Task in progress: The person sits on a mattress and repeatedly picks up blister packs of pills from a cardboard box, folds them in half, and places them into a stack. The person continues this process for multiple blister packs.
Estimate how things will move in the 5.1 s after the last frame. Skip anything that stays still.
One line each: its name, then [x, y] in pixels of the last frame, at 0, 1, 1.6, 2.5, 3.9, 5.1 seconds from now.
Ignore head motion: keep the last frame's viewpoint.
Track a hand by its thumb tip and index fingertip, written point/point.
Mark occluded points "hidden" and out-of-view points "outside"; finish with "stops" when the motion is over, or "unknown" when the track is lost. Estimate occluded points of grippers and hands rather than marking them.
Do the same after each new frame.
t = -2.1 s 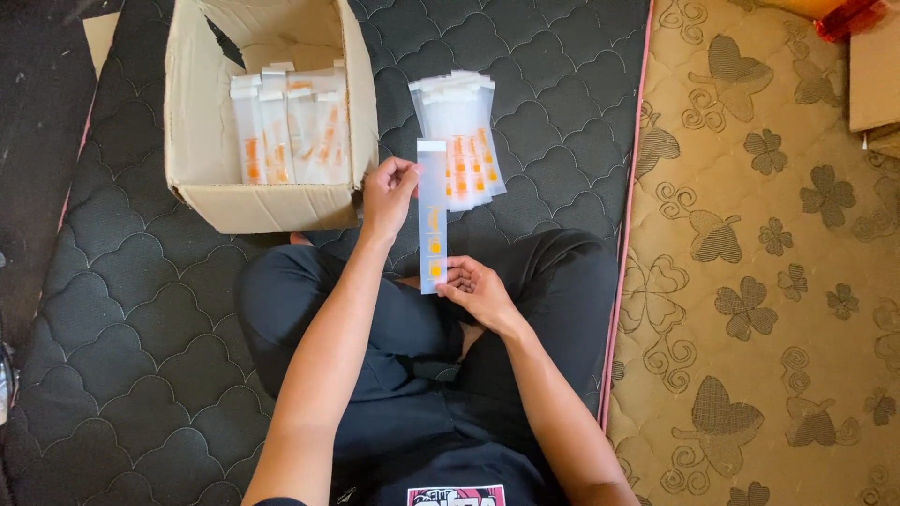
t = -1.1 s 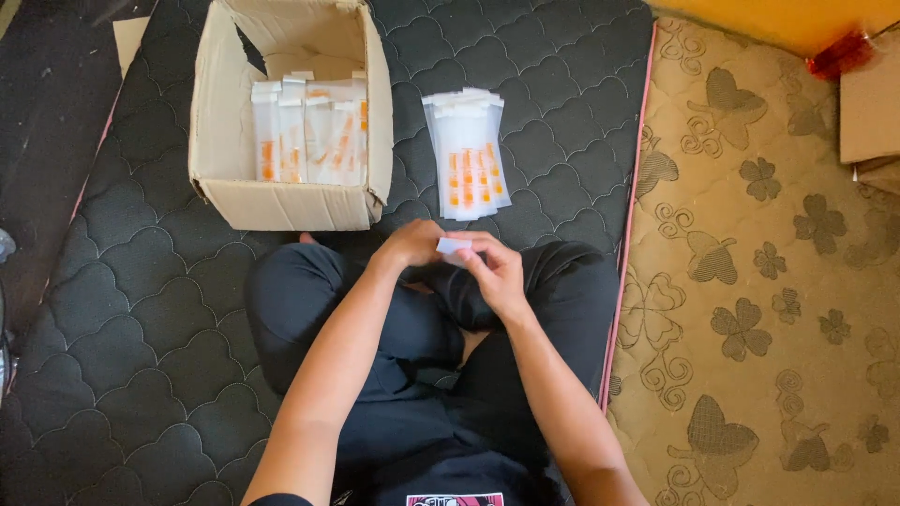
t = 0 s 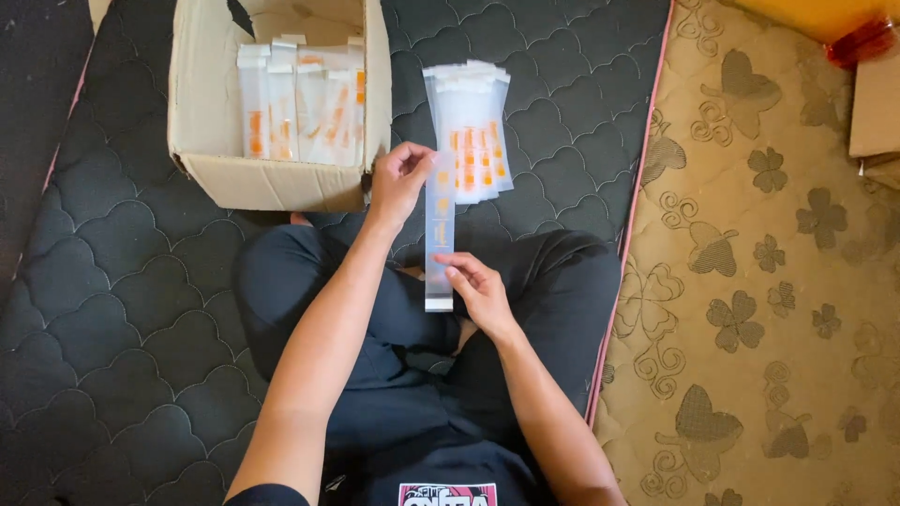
translucent plastic sleeve with orange print: [440, 231] [442, 230] [463, 210] [464, 216] [473, 210] [465, 219]
left hand: [437, 155]/[437, 157] [434, 155]/[435, 156] [419, 160]/[420, 158] [414, 216]/[415, 213] [397, 205]/[396, 199] [456, 167]/[458, 166]
right hand: [446, 270]/[437, 257] [444, 280]/[439, 267] [487, 256]/[506, 244] [468, 209]/[474, 217] [525, 210]/[526, 211] [458, 231]/[463, 226]

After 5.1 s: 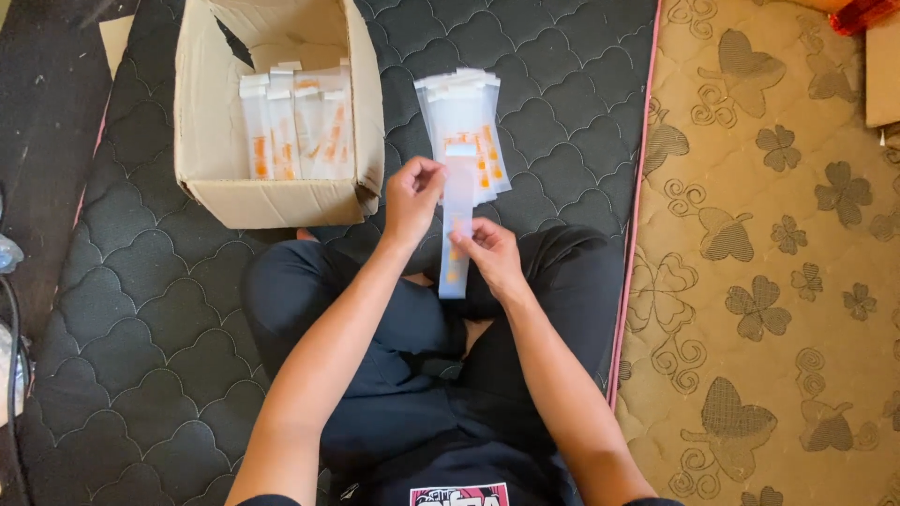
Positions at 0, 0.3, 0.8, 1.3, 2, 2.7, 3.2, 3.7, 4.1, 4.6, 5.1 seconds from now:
translucent plastic sleeve with orange print: [457, 222] [440, 217] [440, 216] [440, 216] [455, 215] [463, 229] [437, 218] [438, 217] [438, 218] [466, 227] [466, 228]
left hand: [443, 173]/[446, 172] [427, 164]/[427, 166] [427, 165]/[427, 167] [425, 165]/[427, 167] [400, 203]/[396, 195] [410, 232]/[411, 234] [380, 213]/[382, 211] [381, 214]/[383, 211] [383, 214]/[385, 213] [410, 247]/[411, 244] [464, 217]/[465, 212]
right hand: [452, 235]/[457, 229] [441, 283]/[444, 275] [442, 279]/[444, 273] [442, 280]/[444, 274] [509, 241]/[512, 243] [475, 229]/[480, 234] [494, 220]/[497, 224] [497, 221]/[501, 224] [496, 220]/[501, 223] [510, 227]/[510, 228] [460, 236]/[466, 230]

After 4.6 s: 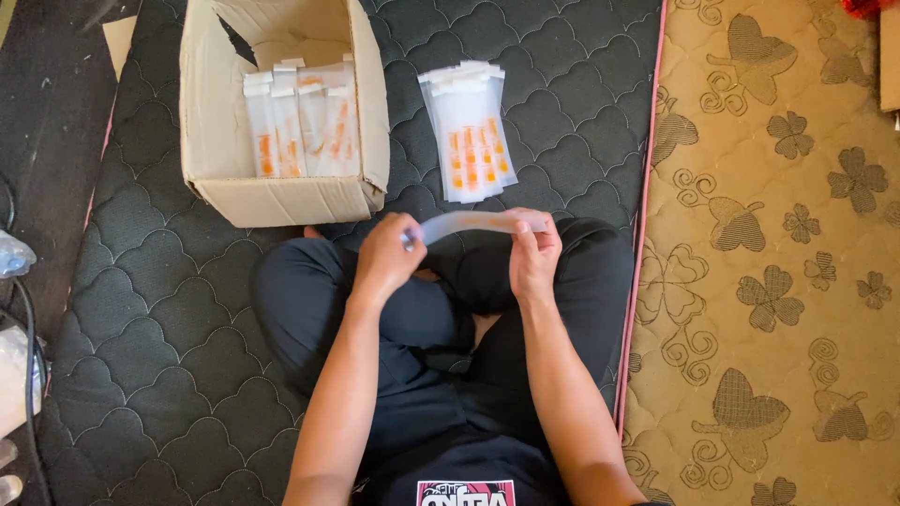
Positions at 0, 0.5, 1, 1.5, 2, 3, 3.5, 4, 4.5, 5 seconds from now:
translucent plastic sleeve with orange print: [474, 221] [475, 221] [447, 229] [447, 229] [448, 229] [468, 247] [456, 206] [447, 218] [448, 221] [446, 225]
left hand: [418, 242]/[419, 238] [472, 211]/[473, 205] [440, 157]/[440, 162] [439, 158]/[440, 160] [440, 158]/[440, 160] [458, 239]/[466, 230] [457, 183]/[455, 194] [446, 166]/[443, 179] [447, 168]/[445, 178] [446, 175]/[444, 183]
right hand: [519, 219]/[519, 220] [469, 230]/[474, 224] [449, 279]/[450, 264] [448, 277]/[448, 263] [447, 279]/[448, 265] [468, 239]/[467, 248] [487, 208]/[457, 205] [451, 285]/[446, 271] [455, 291]/[453, 281] [455, 294]/[454, 284]

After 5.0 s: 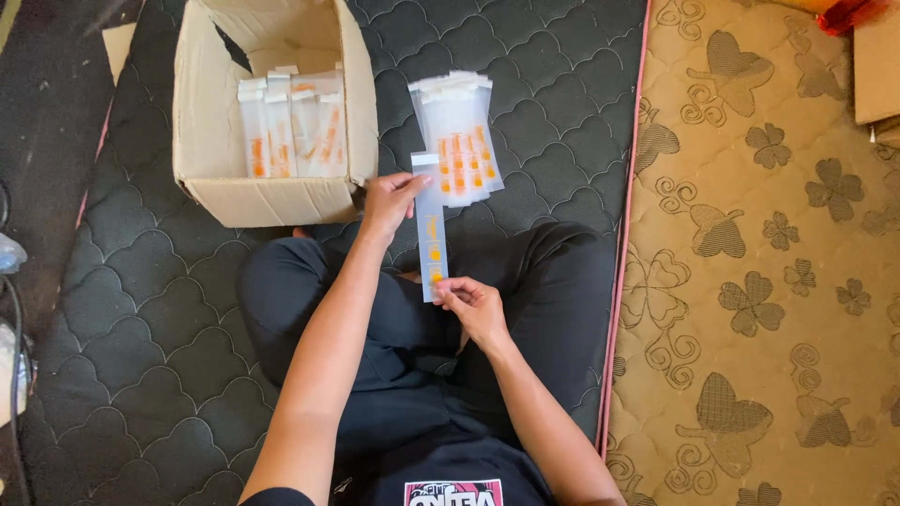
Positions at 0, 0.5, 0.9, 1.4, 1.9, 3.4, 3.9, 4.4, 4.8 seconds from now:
translucent plastic sleeve with orange print: [430, 226] [449, 175] [442, 143] [447, 135] hidden hidden hidden hidden hidden
translucent plastic sleeve with orange print: hidden hidden hidden hidden hidden [274, 146] [251, 91] [413, 206] [425, 223]
left hand: [431, 178]/[429, 185] [437, 124]/[438, 120] [440, 101]/[438, 107] [466, 86]/[450, 65] [277, 123]/[279, 125] [277, 165]/[287, 164] [197, 76]/[210, 81] [367, 191]/[365, 187] [374, 209]/[374, 210]
right hand: [439, 293]/[438, 283] [460, 240]/[456, 220] [458, 187]/[456, 179] [455, 172]/[466, 165] [396, 169]/[396, 162] [301, 167]/[309, 160] [262, 106]/[266, 116] [397, 204]/[397, 190] [428, 224]/[428, 216]

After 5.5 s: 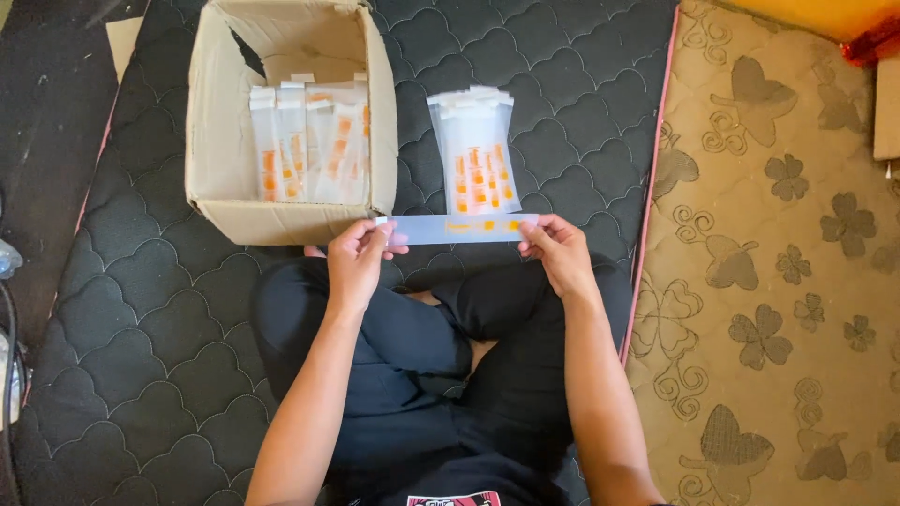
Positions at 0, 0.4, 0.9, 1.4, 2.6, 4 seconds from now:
translucent plastic sleeve with orange print: [458, 229] [460, 229] [459, 233] [487, 245] [443, 261] [480, 224]
left hand: [387, 227]/[393, 223] [385, 227]/[394, 222] [385, 231]/[394, 227] [435, 298]/[432, 291] [437, 195]/[441, 189] [420, 214]/[417, 202]
right hand: [525, 226]/[526, 224] [527, 226]/[528, 225] [526, 230]/[527, 228] [527, 224]/[528, 216] [439, 312]/[439, 304] [526, 235]/[530, 239]

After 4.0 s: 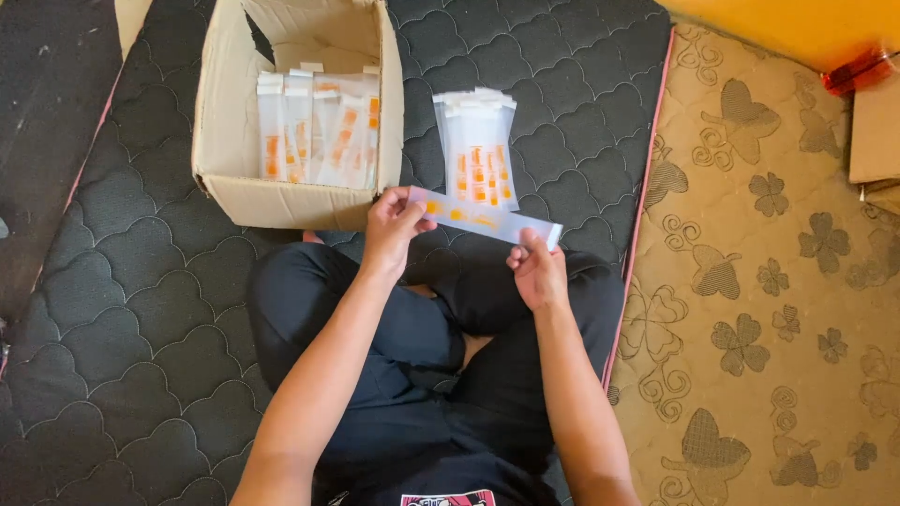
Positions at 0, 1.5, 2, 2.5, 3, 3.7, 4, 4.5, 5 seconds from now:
translucent plastic sleeve with orange print: [482, 218] [472, 225] [478, 232] [487, 253] [452, 229] [458, 223] [456, 221] [453, 235] [474, 225]
left hand: [425, 204]/[423, 193] [402, 215]/[401, 209] [406, 234]/[407, 229] [481, 256]/[484, 244] [443, 179]/[444, 179] [453, 173]/[452, 171] [446, 171]/[447, 168] [444, 188]/[436, 174] [453, 212]/[466, 202]
right hand: [526, 232]/[529, 236] [516, 224]/[521, 227] [522, 225]/[528, 227] [478, 253]/[484, 245] [456, 273]/[463, 268] [448, 295]/[452, 287] [450, 291]/[453, 286] [454, 290]/[454, 285] [509, 225]/[476, 216]

